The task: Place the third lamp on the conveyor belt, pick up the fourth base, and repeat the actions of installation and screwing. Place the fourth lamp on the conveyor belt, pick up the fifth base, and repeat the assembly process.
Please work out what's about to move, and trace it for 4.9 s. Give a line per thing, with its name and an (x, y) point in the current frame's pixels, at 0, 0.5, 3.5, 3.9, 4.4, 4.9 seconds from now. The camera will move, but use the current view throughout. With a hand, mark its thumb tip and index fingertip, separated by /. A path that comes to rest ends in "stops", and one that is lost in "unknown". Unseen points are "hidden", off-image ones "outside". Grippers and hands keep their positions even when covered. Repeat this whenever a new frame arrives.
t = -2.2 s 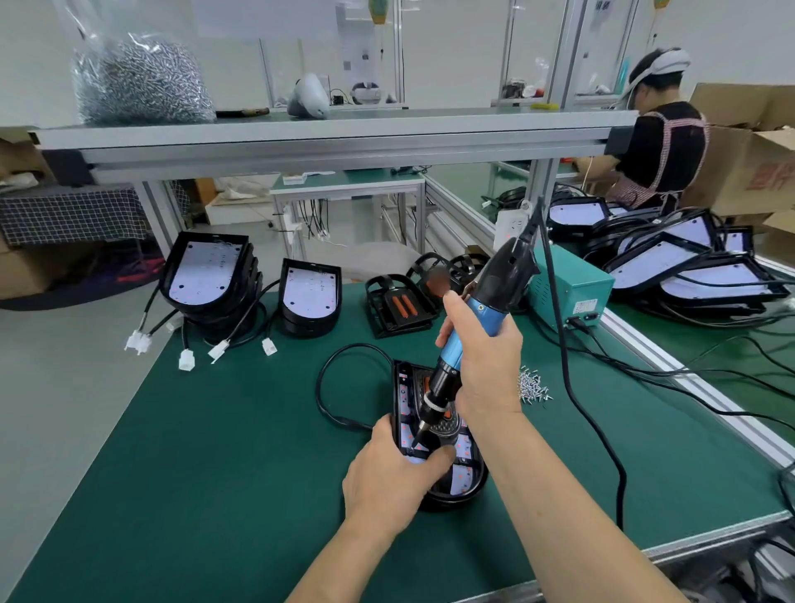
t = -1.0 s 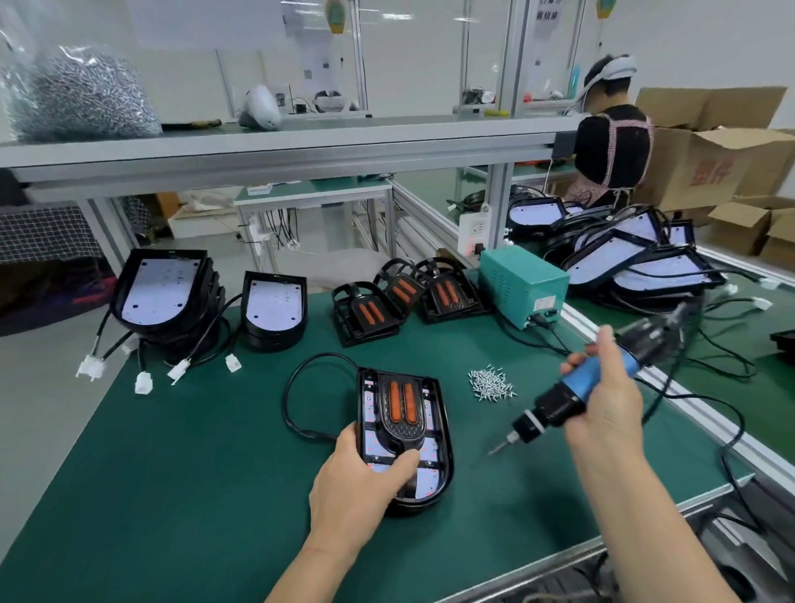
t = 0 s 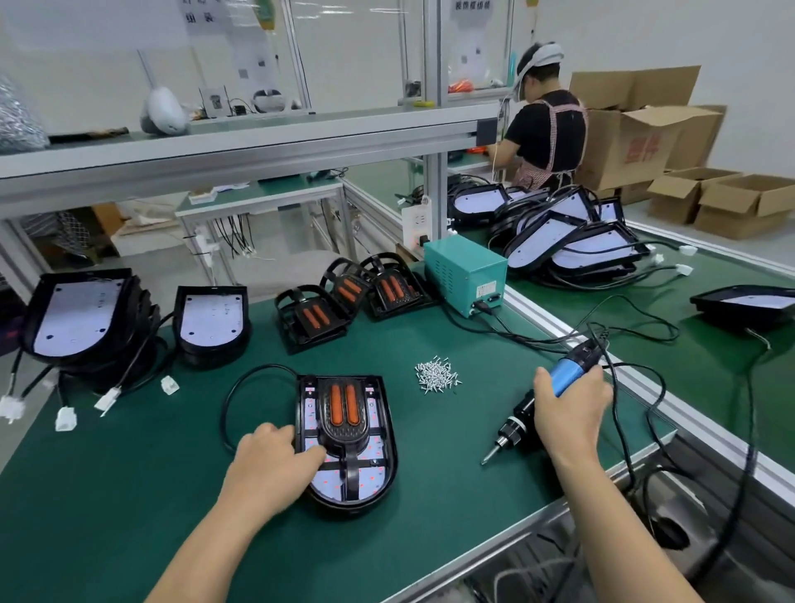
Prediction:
blue and black electric screwdriver: (554, 385) (566, 396) stops
assembled black lamp with orange strips: (347, 439) (351, 428) hidden hidden outside hidden
left hand: (316, 443)/(305, 456) (319, 434)/(323, 433) unknown
right hand: (543, 369)/(574, 374) (577, 391)/(607, 369) unknown

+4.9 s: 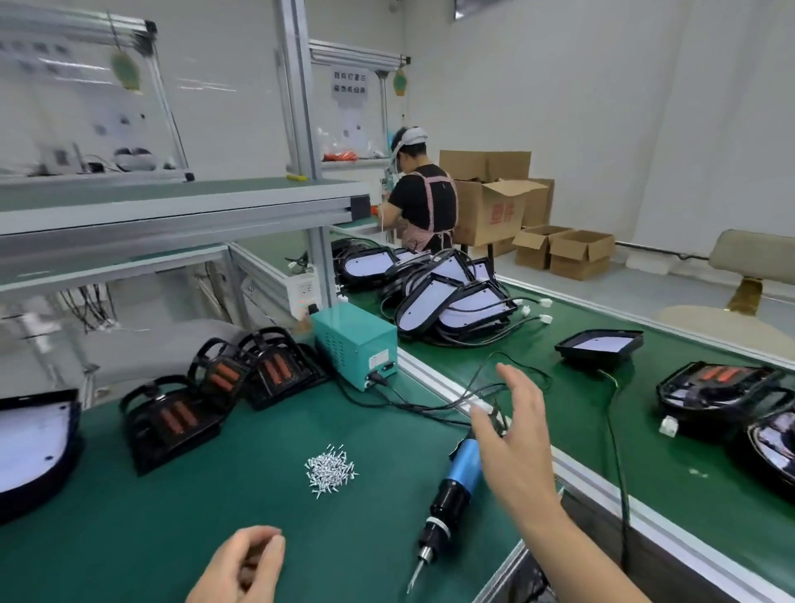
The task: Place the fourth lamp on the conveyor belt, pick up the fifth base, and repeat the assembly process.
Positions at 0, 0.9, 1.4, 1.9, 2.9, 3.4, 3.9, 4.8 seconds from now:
black lamp base with white LED board: (25, 445) (25, 445) (25, 445) hidden hidden hidden hidden (197, 595)
left hand: (290, 541)/(291, 536) (260, 545)/(273, 527) (79, 514)/(81, 522) unknown
right hand: (477, 407)/(497, 363) (280, 547)/(247, 548) (275, 549)/(242, 556) unknown

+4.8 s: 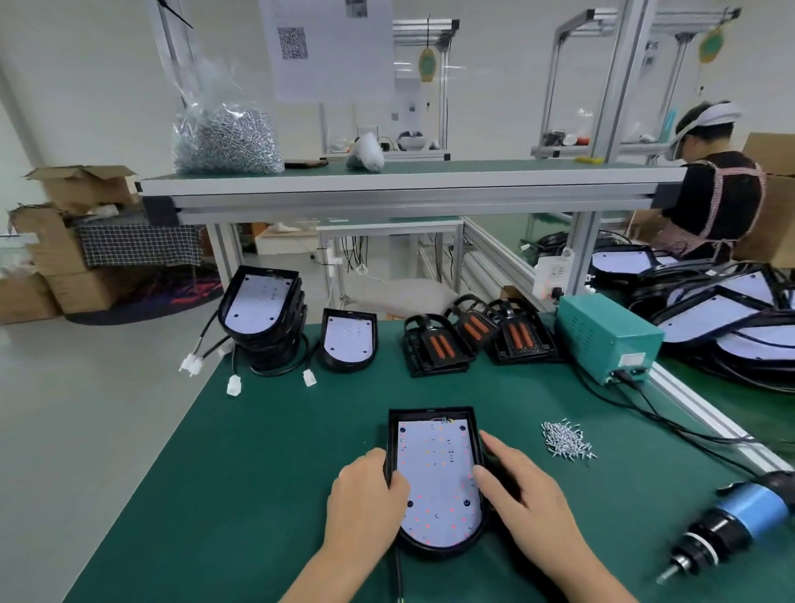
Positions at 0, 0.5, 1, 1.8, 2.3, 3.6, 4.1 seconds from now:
black lamp cover with orange strips: (439, 346) (439, 346) (439, 346) (435, 342) (474, 323) (441, 469) (438, 470)
left hand: (389, 470)/(379, 484) (403, 444)/(401, 436) (398, 450)/(398, 442) (401, 447)/(399, 441) (400, 435)/(403, 431) (406, 434)/(399, 428) (399, 441)/(396, 435)
right hand: (476, 472)/(478, 430) (475, 488)/(476, 449) (478, 369)/(480, 359) (435, 358)/(441, 364) (487, 350)/(494, 346) (466, 406)/(449, 403) (499, 415)/(487, 392)

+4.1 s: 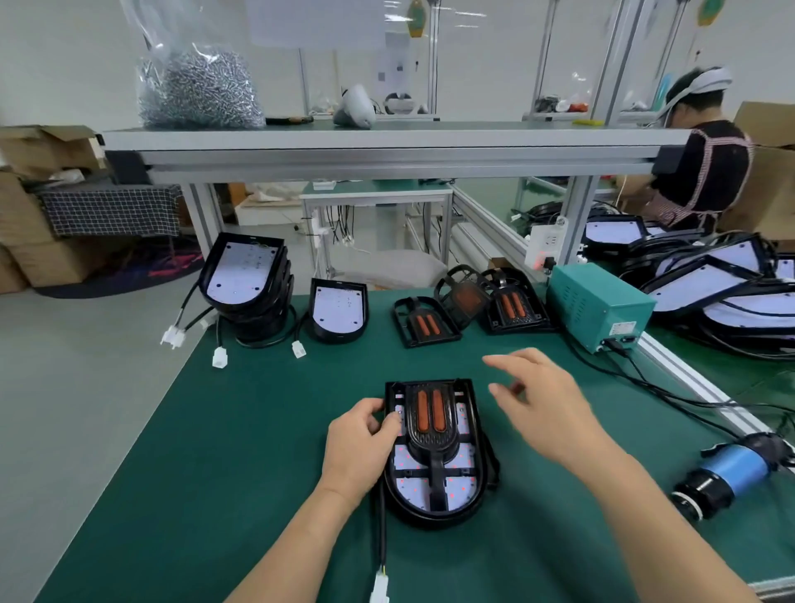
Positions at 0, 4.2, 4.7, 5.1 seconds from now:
blue and black electric screwdriver: (733, 470) (647, 249) (604, 262) (606, 260)
small silver screw: hidden (475, 383) (466, 401) (469, 411)
left hand: (393, 410)/(389, 404) (480, 398)/(478, 381) (474, 411)/(468, 388) (469, 420)/(477, 401)
right hand: (495, 384)/(483, 361) (585, 216)/(600, 223) (551, 239)/(565, 250) (552, 242)/(565, 252)

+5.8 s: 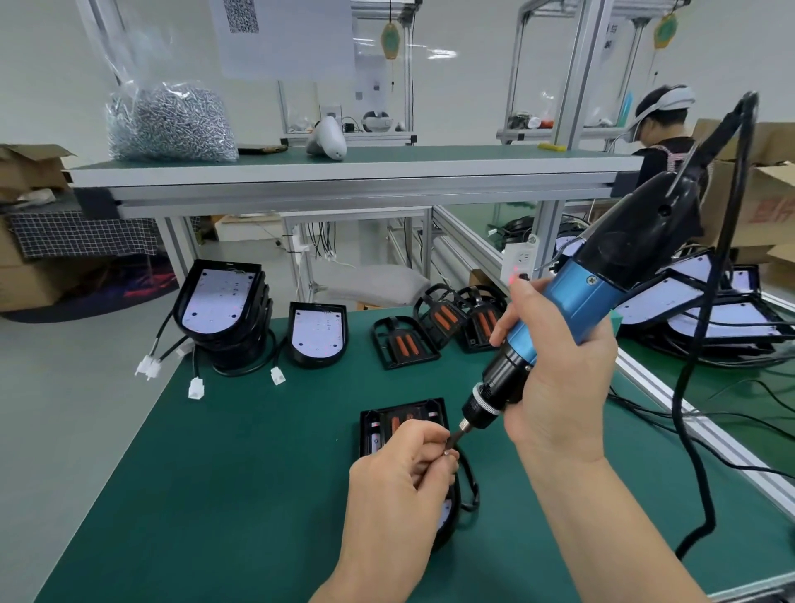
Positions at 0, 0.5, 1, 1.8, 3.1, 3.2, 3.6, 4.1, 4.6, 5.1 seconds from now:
blue and black electric screwdriver: (570, 306) (568, 320) (575, 303) (531, 309) (486, 314) (485, 314) (482, 314) (483, 314) (478, 316) (470, 326)
black lamp cover with orange strips: (404, 430) (404, 430) (404, 430) (404, 430) (424, 457) (424, 456) (423, 457) stops
small silver screw: (447, 450) (449, 462) (464, 471) (436, 429) (446, 419) (445, 420) (445, 420) (444, 422) (444, 422) hidden
left hand: (445, 458)/(455, 445) (447, 469)/(459, 453) (473, 477)/(475, 446) (412, 422)/(379, 393) (427, 451)/(414, 443) (427, 450)/(416, 443) (426, 449)/(413, 441) (427, 450)/(410, 439) (426, 449)/(408, 440) (427, 450)/(403, 440)
right hand: (515, 284)/(529, 296) (532, 289)/(523, 304) (538, 283)/(532, 258) (500, 272)/(512, 280) (460, 283)/(471, 288) (461, 285)/(469, 295) (453, 289)/(464, 292) (457, 288)/(471, 290) (452, 300)/(463, 309) (444, 321)/(455, 323)

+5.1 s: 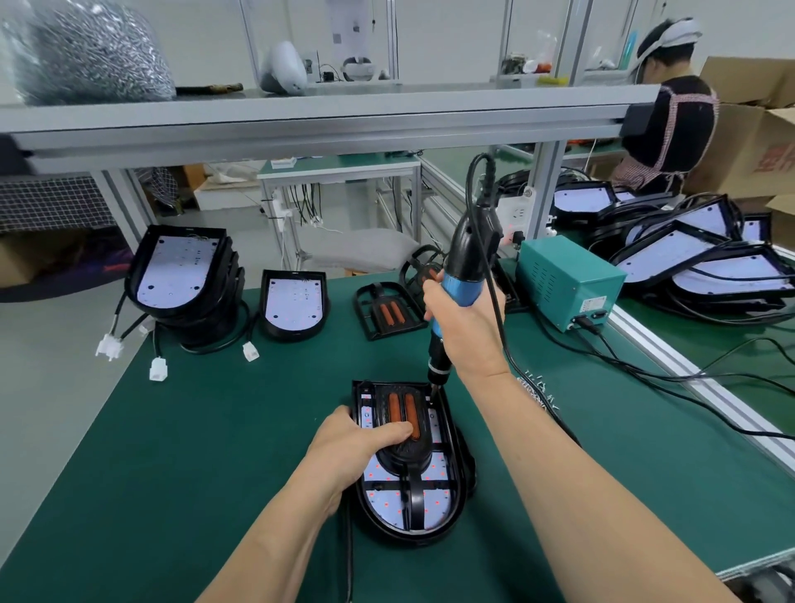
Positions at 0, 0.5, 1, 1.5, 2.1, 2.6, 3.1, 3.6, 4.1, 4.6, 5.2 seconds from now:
blue and black electric screwdriver: (458, 290) (529, 262) (651, 372) (657, 388) (656, 384) (649, 389) (647, 388) (642, 393) (626, 408) (610, 413) (599, 316)
black lamp base with white LED board: (407, 461) (407, 460) (428, 434) (423, 431) stops
black lamp cover with orange strips: (405, 445) (406, 444) (426, 420) (421, 408) (421, 408) (421, 408) (421, 408) (421, 408) (421, 408) (421, 408) (421, 416)
small silver screw: hidden hidden hidden hidden hidden (513, 418) (494, 449) (485, 461) (476, 463) (465, 469) (468, 411)
left hand: (412, 429)/(387, 417) (412, 429)/(391, 417) (428, 395)/(388, 396) (526, 390)/(501, 400) (503, 387)/(506, 383) (506, 417)/(512, 414) (484, 467)/(493, 452) (481, 474)/(489, 459) (468, 469)/(494, 445) (464, 476)/(474, 454) (407, 404)/(367, 393)
right hand: (429, 286)/(441, 287) (488, 237)/(502, 240) (662, 330)/(650, 339) (687, 346)/(654, 353) (687, 344)/(650, 347) (666, 342)/(652, 354) (672, 331)/(655, 350) (660, 332)/(645, 353) (648, 347)/(630, 371) (636, 357)/(613, 375) (597, 264)/(594, 277)

